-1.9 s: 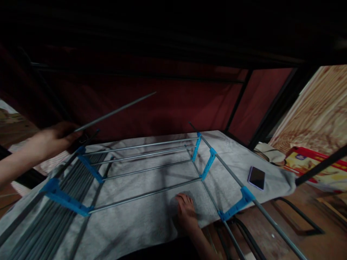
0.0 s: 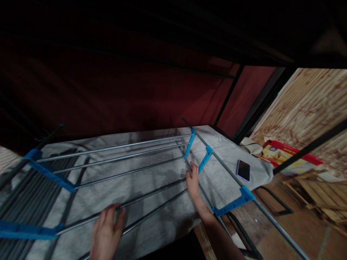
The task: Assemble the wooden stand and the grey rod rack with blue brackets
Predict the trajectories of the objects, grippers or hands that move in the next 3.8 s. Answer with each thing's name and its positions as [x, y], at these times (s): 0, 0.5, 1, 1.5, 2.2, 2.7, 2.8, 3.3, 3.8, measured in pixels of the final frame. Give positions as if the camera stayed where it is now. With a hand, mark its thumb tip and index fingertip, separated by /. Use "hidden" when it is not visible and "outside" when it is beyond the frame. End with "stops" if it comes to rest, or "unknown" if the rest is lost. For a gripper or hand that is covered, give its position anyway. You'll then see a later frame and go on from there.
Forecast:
grey metal rod: [150, 214] [150, 214] [150, 214] [150, 214] [150, 214] [140, 224] [141, 221] [119, 227] [131, 194]
left hand: [122, 213]/[120, 206] [79, 188]/[57, 185] [74, 185]/[67, 190] [72, 186]/[68, 192] [75, 189]/[64, 186] [136, 232]/[142, 218] [133, 235]/[141, 220] [118, 233]/[129, 216] [131, 199]/[132, 192]
right hand: [189, 173]/[190, 163] [187, 150]/[188, 147] [187, 150]/[188, 148] [187, 150]/[188, 148] [186, 155]/[190, 148] [176, 211]/[171, 202] [174, 212]/[169, 203] [182, 201]/[183, 194] [179, 184]/[178, 178]

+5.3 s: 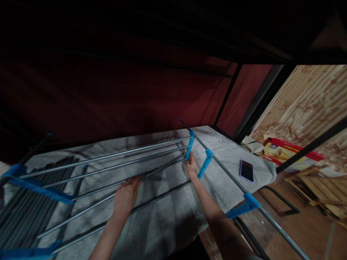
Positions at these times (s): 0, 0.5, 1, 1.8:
grey metal rod: [129, 186] [129, 179] [135, 175] [135, 177]
left hand: [139, 183]/[141, 178] [138, 178]/[140, 173] [138, 175]/[140, 172] [108, 188]/[111, 181]
right hand: [188, 162]/[191, 153] [189, 161]/[190, 152] [187, 162]/[189, 155] [155, 171]/[148, 170]

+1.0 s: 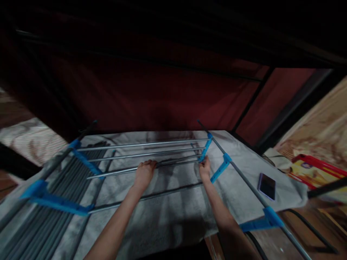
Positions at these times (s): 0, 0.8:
left hand: [155, 166]/[157, 164] [132, 171]/[134, 166]
right hand: [201, 163]/[204, 156] [170, 165]/[164, 163]

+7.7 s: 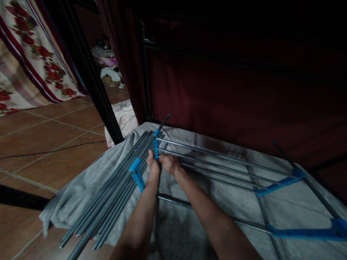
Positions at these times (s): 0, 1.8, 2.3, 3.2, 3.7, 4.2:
left hand: [150, 149]/[155, 159] [150, 144]/[158, 150] unknown
right hand: [159, 160]/[157, 159] [253, 209]/[254, 200] unknown

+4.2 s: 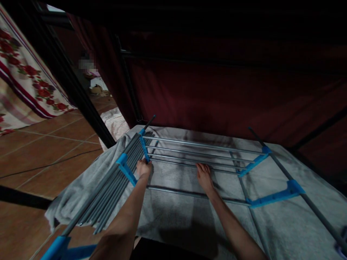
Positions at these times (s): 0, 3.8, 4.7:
right hand: [200, 172]/[195, 165] [199, 169]/[199, 169] [206, 180]/[204, 172]

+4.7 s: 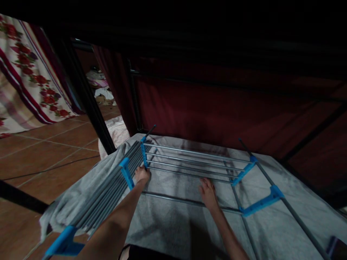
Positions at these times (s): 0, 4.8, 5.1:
left hand: [148, 170]/[144, 167] [142, 181]/[141, 181] [142, 181]/[141, 180]
right hand: [201, 187]/[199, 180] [241, 210]/[242, 203] unknown

